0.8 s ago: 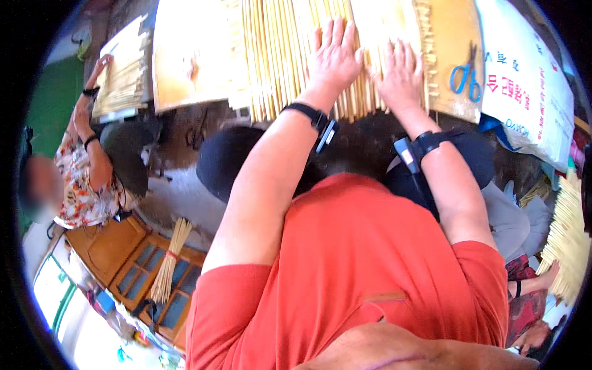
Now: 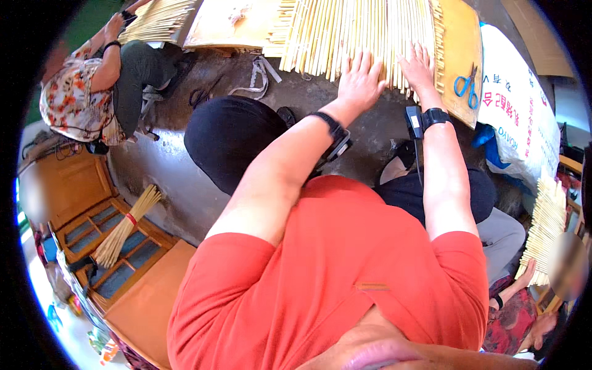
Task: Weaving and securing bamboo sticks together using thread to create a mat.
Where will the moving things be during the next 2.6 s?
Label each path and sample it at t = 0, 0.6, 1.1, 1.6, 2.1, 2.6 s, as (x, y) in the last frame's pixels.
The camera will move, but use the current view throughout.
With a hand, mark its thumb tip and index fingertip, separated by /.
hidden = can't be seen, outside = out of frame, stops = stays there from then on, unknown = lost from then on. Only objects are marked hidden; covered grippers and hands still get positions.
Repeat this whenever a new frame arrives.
layer of pale bamboo sticks: (352, 35) (363, 41) (364, 41) (365, 40) (367, 40) (363, 43)
left hand: (384, 81)/(379, 59) (343, 68)/(350, 72) (344, 70)/(352, 69) (350, 70)/(357, 73) (362, 79)/(363, 76) (341, 73)/(347, 73)
right hand: (401, 53)/(413, 40) (377, 84)/(366, 86) (365, 79)/(364, 74) (369, 79)/(359, 77) (367, 79)/(363, 78) (367, 78)/(366, 74)

